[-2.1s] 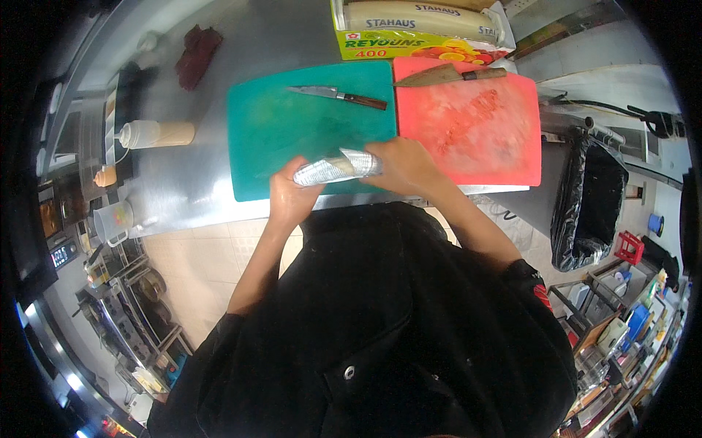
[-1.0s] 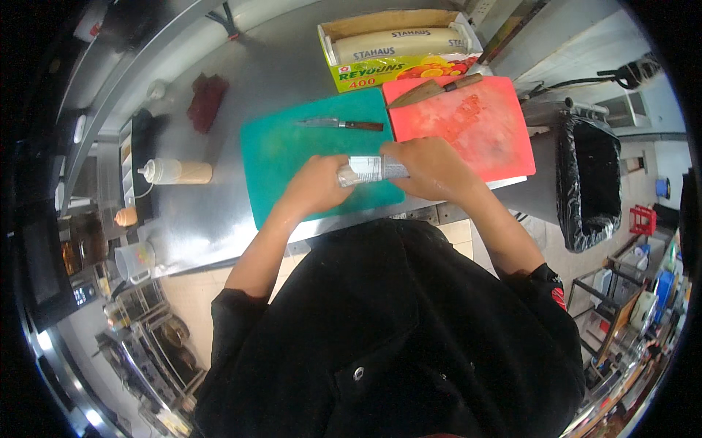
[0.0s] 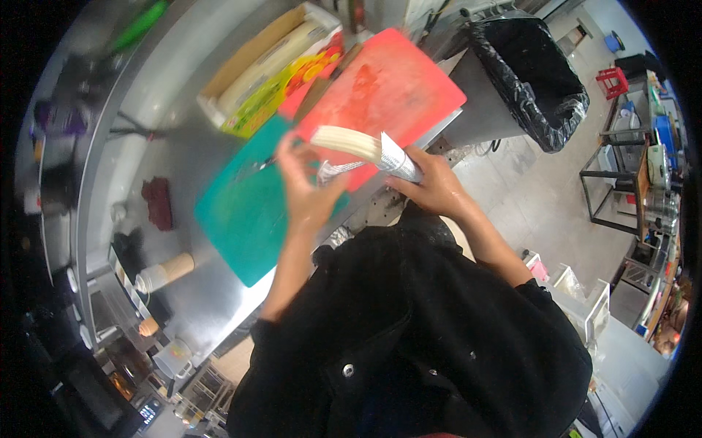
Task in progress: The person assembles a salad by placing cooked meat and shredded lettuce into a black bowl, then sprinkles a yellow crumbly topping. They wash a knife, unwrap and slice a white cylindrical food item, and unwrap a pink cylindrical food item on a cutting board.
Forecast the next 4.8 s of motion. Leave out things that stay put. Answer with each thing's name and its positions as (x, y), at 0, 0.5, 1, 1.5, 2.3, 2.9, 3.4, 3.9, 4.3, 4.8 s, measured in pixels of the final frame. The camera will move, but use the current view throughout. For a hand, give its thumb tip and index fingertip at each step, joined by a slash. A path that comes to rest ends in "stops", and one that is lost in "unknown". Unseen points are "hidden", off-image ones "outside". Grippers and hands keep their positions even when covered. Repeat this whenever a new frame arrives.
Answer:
white cylindrical food roll: (353, 143) (399, 80) (384, 140) (310, 194) (260, 216) (253, 216) (251, 215) (252, 213) (253, 217) (254, 222)
silver printed wrapper: (395, 160) (530, 79) hidden hidden hidden hidden hidden hidden hidden hidden
large chef's knife: (326, 84) (326, 84) (326, 84) (326, 84) (335, 124) (252, 211) (251, 208) (257, 209) stops
left hand: (346, 166)/(305, 129) (391, 98)/(376, 93) (392, 160)/(377, 159) (311, 221)/(304, 211) (259, 230)/(243, 223) (256, 225)/(245, 223) (255, 222)/(248, 219) (255, 222)/(247, 217) (258, 221)/(248, 216) (259, 226)/(250, 222)
right hand: (389, 185)/(397, 163) (543, 92)/(546, 80) (413, 131)/(400, 115) (327, 183)/(317, 168) (367, 117)/(365, 115) (273, 216)/(269, 204) (273, 215)/(275, 205) (278, 218)/(283, 209) (274, 214)/(280, 204) (278, 215)/(278, 204)

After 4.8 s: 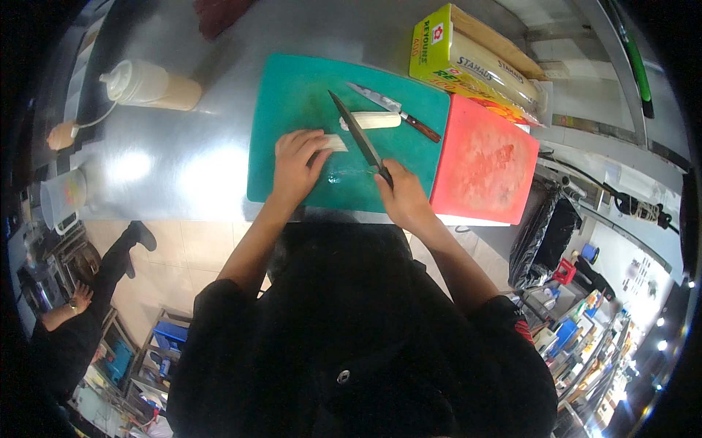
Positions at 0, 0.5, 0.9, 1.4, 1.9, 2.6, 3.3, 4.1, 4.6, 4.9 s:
white cylindrical food roll: (329, 143) (329, 143) (329, 142) (328, 142) (329, 143) (328, 133) (336, 178) (348, 216) (352, 284) (344, 279)
cut half of white food roll: (372, 120) (372, 120) (372, 120) (372, 120) (372, 120) (372, 120) (372, 120) (372, 120) (373, 217) (359, 272)
small slice of white food roll: hidden hidden hidden hidden hidden hidden (323, 146) (301, 138) hidden hidden
large chef's knife: (361, 139) (345, 140) (337, 136) (334, 129) (323, 119) (535, 190) (505, 174) (477, 126) stops
left hand: (330, 152)/(326, 139) (329, 155)/(327, 145) (329, 154)/(328, 144) (329, 153)/(329, 143) (326, 152)/(327, 137) (342, 130)/(321, 115) (338, 144)/(326, 139) (332, 203)/(311, 198) (359, 261)/(339, 256) (336, 279)/(308, 254)
right hand: (376, 174)/(381, 161) (362, 182)/(366, 146) (356, 187)/(358, 148) (349, 171)/(353, 134) (339, 156)/(341, 121) (525, 214)/(539, 202) (505, 196)/(517, 173) (406, 131)/(403, 116) (375, 211)/(364, 196) (357, 275)/(337, 239)

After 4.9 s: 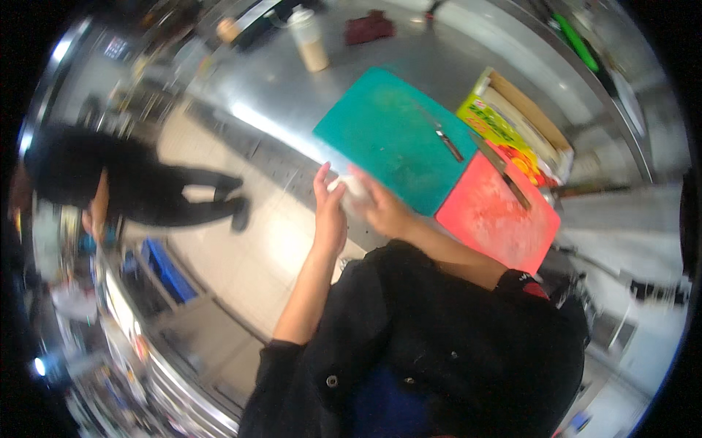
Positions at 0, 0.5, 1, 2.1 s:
white cylindrical food roll: (341, 188) (383, 104) (382, 91) (382, 91)
cut half of white food roll: (355, 188) (388, 95) (388, 82) (388, 82)
left hand: (336, 184)/(328, 166) (350, 153)/(345, 141) (270, 272)/(266, 273) (253, 248)/(253, 249)
right hand: (351, 205)/(354, 165) (379, 121)/(386, 91) (356, 201)/(354, 189) (391, 358)/(389, 357)

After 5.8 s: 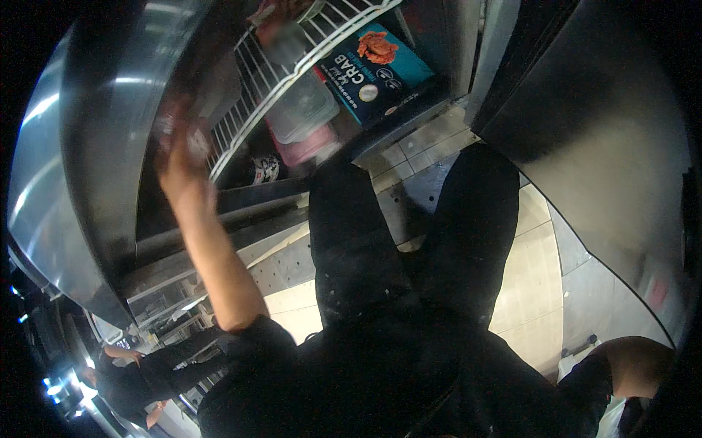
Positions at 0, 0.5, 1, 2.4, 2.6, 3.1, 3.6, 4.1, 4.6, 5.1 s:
stainless steel fridge door: (598, 164) (598, 164) (627, 194) (86, 309) stops
pink piece of raw meat: (184, 134) (375, 169) (452, 225) hidden hidden hidden hidden hidden hidden hidden
clear plastic wrap: (184, 134) (374, 171) (448, 239) hidden hidden hidden hidden hidden hidden hidden
left hand: (168, 135)/(175, 113) (365, 174)/(385, 155) (447, 262)/(468, 204) unknown

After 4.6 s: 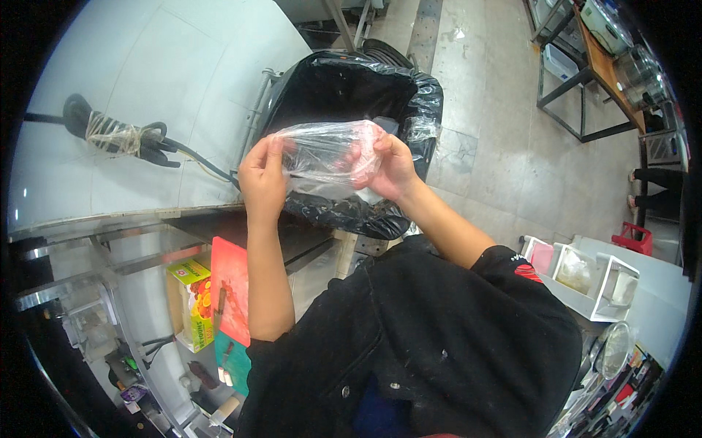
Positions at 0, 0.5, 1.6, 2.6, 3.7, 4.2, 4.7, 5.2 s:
small knife with reddish-brown handle: (228, 353) (228, 353) (228, 353) (228, 353) (232, 352) (251, 355) (254, 363) (245, 362)
pink piece of raw meat: (367, 155) (366, 149) (403, 135) (276, 318) (248, 376) (242, 365) stops
left hand: (278, 138)/(289, 140) (271, 116)/(288, 109) (341, 139)/(329, 133) (276, 324)/(272, 315) (254, 371)/(247, 377) (242, 363)/(231, 363) (233, 366)/(230, 353) (229, 365)/(229, 356)
right hand: (375, 142)/(358, 131) (370, 143)/(351, 128) (403, 135)/(401, 118) (285, 313)/(273, 307) (240, 348)/(235, 345) (264, 361)/(254, 349) (266, 375)/(257, 359) (259, 371)/(249, 358)

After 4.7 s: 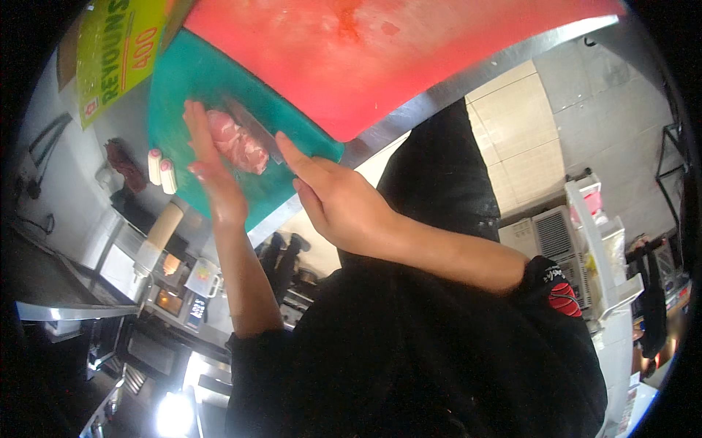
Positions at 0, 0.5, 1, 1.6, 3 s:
small knife with reddish-brown handle: (267, 142) (235, 135) (242, 143) (249, 145) (298, 139)
pink piece of raw meat: (238, 142) (221, 132) (224, 134) (229, 135) (240, 134)
left hand: (193, 153)/(189, 104) (180, 147)/(182, 116) (189, 147)/(181, 115) (184, 142)/(181, 118) (241, 128)/(207, 121)
right hand: (301, 188)/(286, 132) (281, 172)/(255, 122) (296, 189)/(264, 133) (298, 192)/(265, 137) (330, 180)/(316, 134)

